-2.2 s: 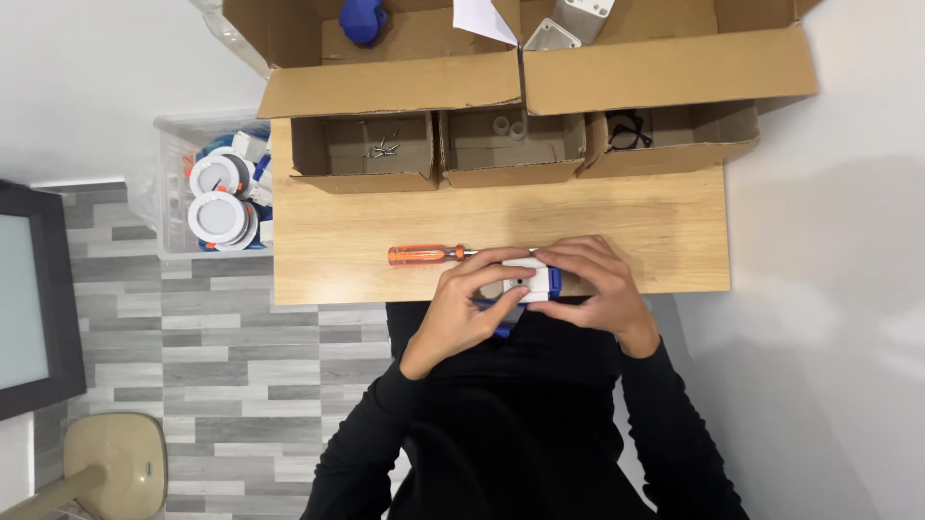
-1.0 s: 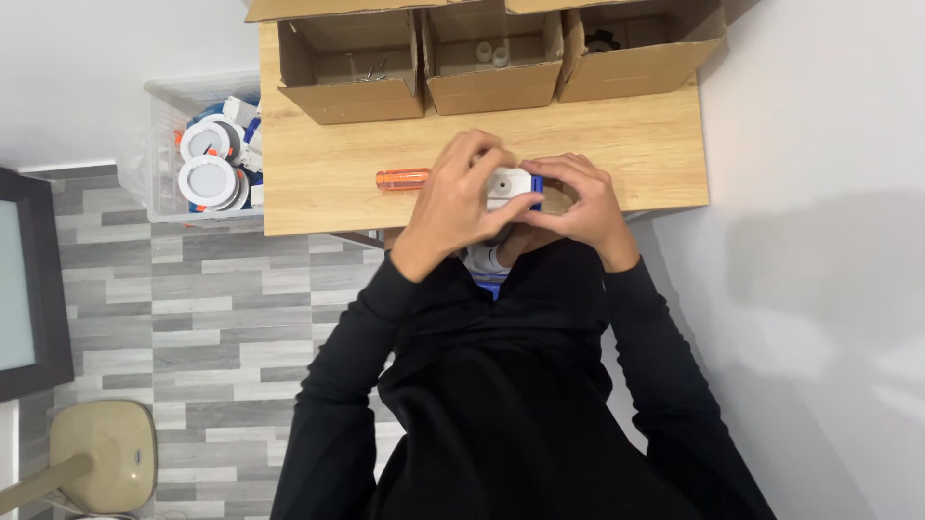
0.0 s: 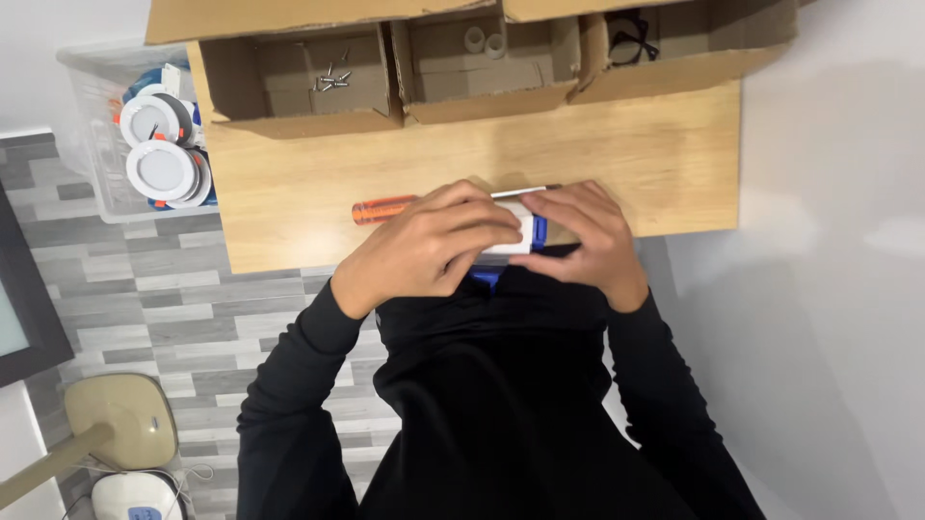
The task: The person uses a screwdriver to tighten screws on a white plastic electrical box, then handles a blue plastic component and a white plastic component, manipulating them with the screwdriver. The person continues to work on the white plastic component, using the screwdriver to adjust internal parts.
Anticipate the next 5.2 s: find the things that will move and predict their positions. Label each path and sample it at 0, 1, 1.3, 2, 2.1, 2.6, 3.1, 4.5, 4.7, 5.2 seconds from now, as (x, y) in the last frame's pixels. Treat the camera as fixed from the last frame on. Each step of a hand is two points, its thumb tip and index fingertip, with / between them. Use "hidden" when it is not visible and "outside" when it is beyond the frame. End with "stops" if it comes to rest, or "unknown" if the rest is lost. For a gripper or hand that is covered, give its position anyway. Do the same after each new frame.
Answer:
orange-handled screwdriver: (413, 207) (413, 207) (413, 207) (413, 207) (413, 207) (413, 207) (413, 207) (388, 256) (430, 308) (593, 314)
small white plastic cap: hidden hidden (489, 219) (394, 133) (392, 128) (411, 102) (429, 85) (533, 44) stops
left hand: (488, 238)/(519, 242) (513, 242)/(511, 231) (501, 237)/(487, 225) (359, 139)/(373, 132) (375, 144)/(360, 144) (425, 128)/(367, 46) (450, 104)/(421, 93) (391, 263)/(390, 248) (461, 313)/(455, 306) (619, 330)/(615, 295)
right hand: (508, 253)/(523, 201) (506, 248)/(525, 198) (509, 248)/(526, 202) (510, 252)/(528, 202) (509, 252)/(526, 202) (505, 256)/(530, 202) (505, 254)/(530, 202) (562, 286)/(574, 234) (555, 339)/(538, 275) (647, 312)/(620, 289)

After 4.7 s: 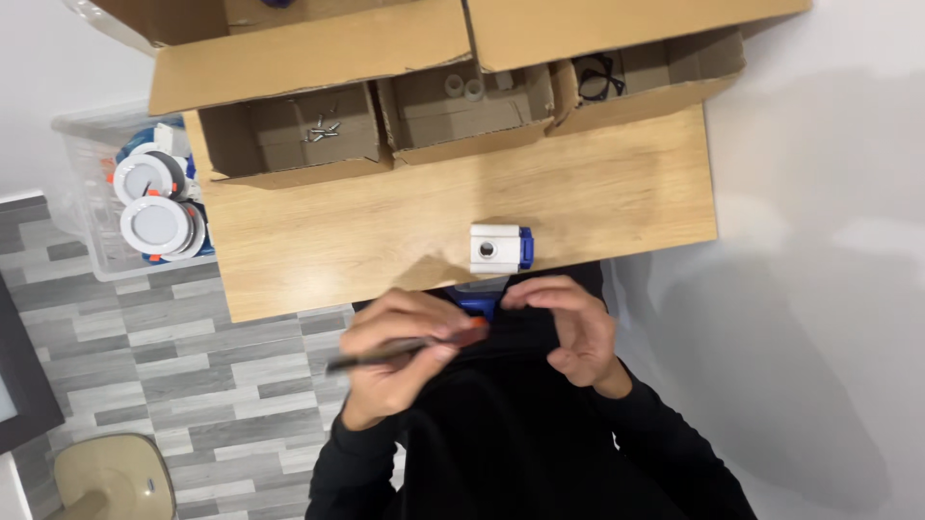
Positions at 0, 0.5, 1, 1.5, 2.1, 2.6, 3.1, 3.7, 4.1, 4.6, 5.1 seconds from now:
white electrical box with blue end cover: (500, 248) (500, 248) (482, 248) (437, 244) stops
orange-handled screwdriver: (426, 341) (587, 330) (658, 268) (600, 258) (595, 257) stops
left hand: (456, 344)/(450, 337) (609, 347)/(602, 313) (520, 270)/(504, 230) (472, 254)/(460, 224) stops
right hand: (550, 360)/(529, 298) (638, 325)/(610, 304) (733, 291)/(720, 273) (684, 249)/(675, 247) (672, 241)/(664, 246) (643, 270)/(652, 246) (634, 255)/(632, 246) (637, 250)/(630, 243) (644, 247)/(630, 226) (633, 269)/(649, 243) (641, 262)/(647, 250)

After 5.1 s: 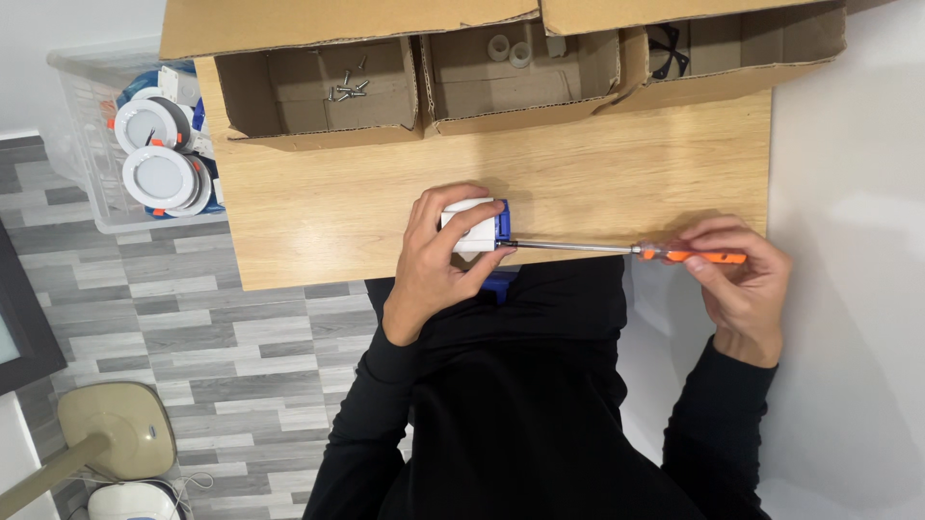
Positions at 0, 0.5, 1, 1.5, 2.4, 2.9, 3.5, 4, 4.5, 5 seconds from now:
orange-handled screwdriver: (633, 250) (634, 251) (631, 257) (634, 251) (630, 254) (634, 252) (651, 255) (674, 259) (679, 236) (663, 244)
small metal screw: hidden hidden (503, 245) (504, 245) (503, 247) (502, 247) (508, 243) (355, 105) (346, 87) (337, 69)
left hand: (516, 243)/(500, 207) (516, 243)/(500, 207) (516, 243)/(500, 207) (516, 243)/(500, 207) (498, 244)/(500, 206) (495, 246)/(498, 207) (513, 247)/(510, 231) (372, 113)/(343, 124) (519, 260)/(488, 201) (525, 260)/(509, 215)
right hand: (687, 258)/(695, 247) (688, 250)/(688, 239) (695, 236)/(675, 238) (678, 271)/(700, 249) (698, 234)/(679, 237) (683, 271)/(698, 260) (701, 277)/(723, 277) (749, 272)/(753, 266) (764, 250)/(762, 239) (754, 250)/(748, 242)

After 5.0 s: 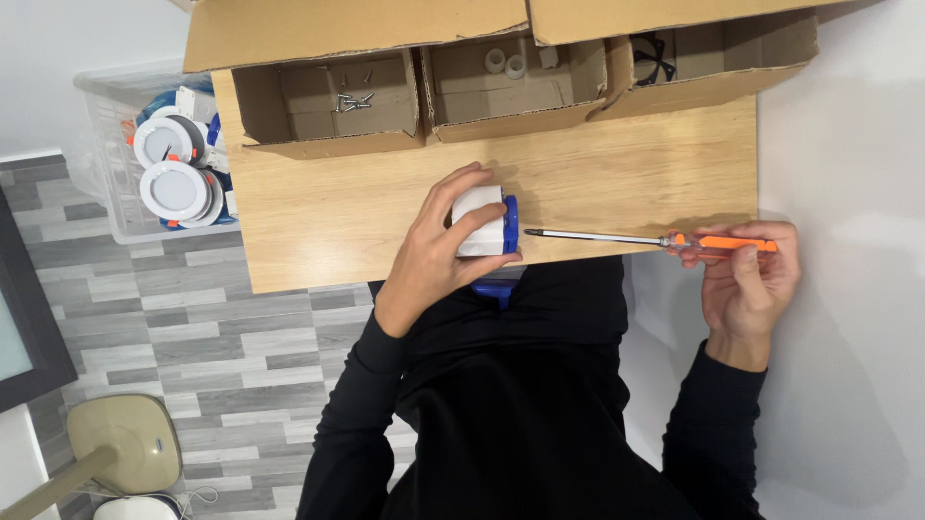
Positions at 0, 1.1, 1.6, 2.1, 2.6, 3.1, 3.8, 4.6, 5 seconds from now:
orange-handled screwdriver: (658, 241) (641, 244) (641, 244) (642, 245) (641, 246) (640, 250) (634, 244) (635, 247) (634, 254)
right hand: (745, 244)/(739, 238) (721, 244)/(721, 238) (722, 242)/(720, 237) (721, 239)/(720, 235) (725, 238)/(718, 241) (737, 232)/(713, 249) (688, 261)/(705, 240) (683, 267)/(708, 245) (688, 252)/(684, 241)

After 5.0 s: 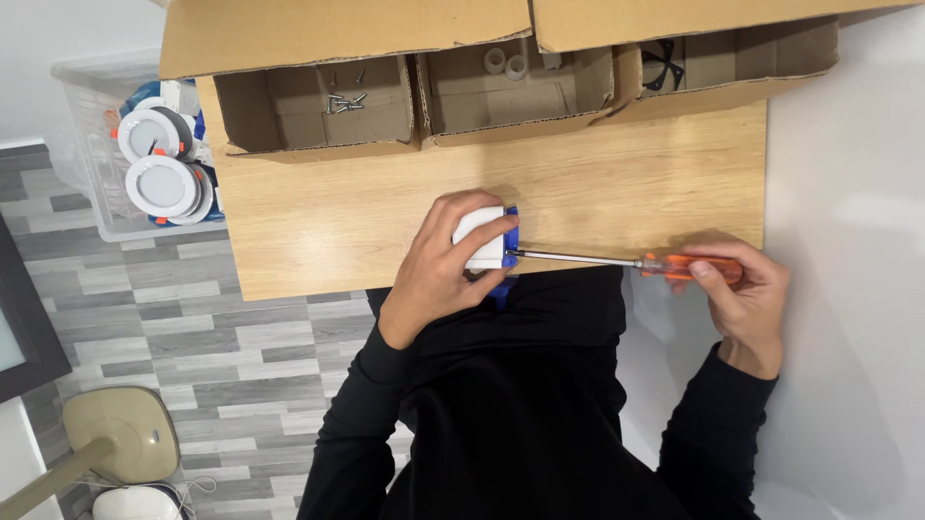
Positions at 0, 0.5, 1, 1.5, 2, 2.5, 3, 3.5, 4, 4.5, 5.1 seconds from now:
orange-handled screwdriver: (636, 263) (635, 264) (637, 261) (638, 258) (639, 259) (640, 260) (639, 260) (640, 257) (646, 259) (665, 258) (664, 234)
small metal screw: (512, 253) (512, 251) (514, 252) (514, 250) (514, 251) (515, 251) (514, 252) (514, 251) (515, 253) (432, 181) (312, 77)
left hand: (516, 255)/(514, 219) (517, 254)/(516, 218) (518, 255)/(515, 218) (517, 254)/(516, 218) (518, 255)/(514, 217) (523, 259)/(517, 216) (510, 253)/(515, 217) (507, 249)/(515, 218) (509, 246)/(518, 221) (494, 238)/(492, 239) (499, 248)/(484, 209)
right hand: (692, 263)/(688, 251) (697, 250)/(678, 262) (702, 269)/(686, 246) (684, 279)/(702, 258) (685, 276)/(702, 263) (691, 267)/(695, 254) (699, 248)/(687, 249) (718, 265)/(699, 237) (698, 279)/(719, 263) (726, 281)/(744, 268) (713, 268)/(736, 261)

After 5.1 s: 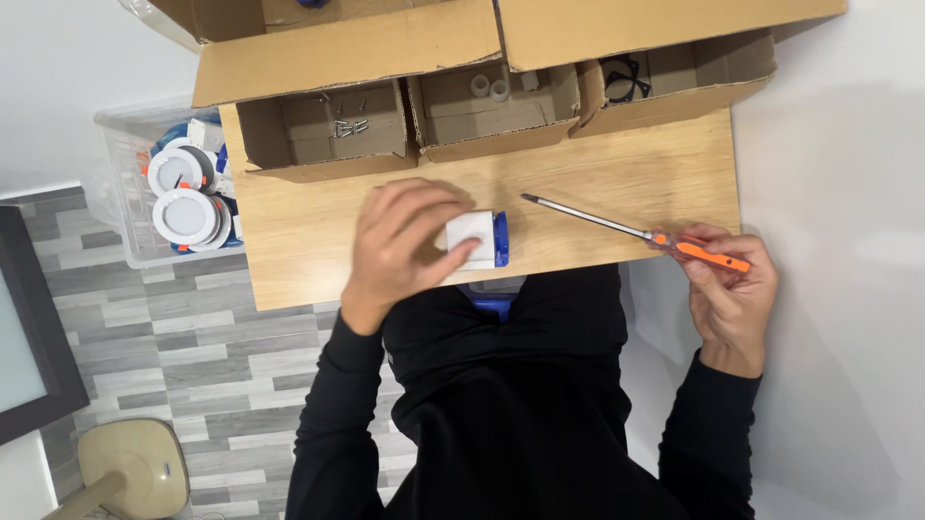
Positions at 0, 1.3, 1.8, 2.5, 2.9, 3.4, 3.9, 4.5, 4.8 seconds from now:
orange-handled screwdriver: (643, 234) (637, 257) (631, 261) (627, 262) (628, 260) (625, 257) (625, 263) stops
left hand: (484, 243)/(469, 209) (511, 258)/(491, 242) (507, 258)/(502, 239) (504, 256)/(512, 235) stops
right hand: (690, 262)/(710, 254) (718, 256)/(710, 251) (713, 260)/(706, 252) (703, 251)/(693, 264) (686, 257)/(687, 251) (674, 285)/(689, 253) (666, 282)/(688, 260) (665, 280)/(685, 258) (677, 257)/(667, 252)

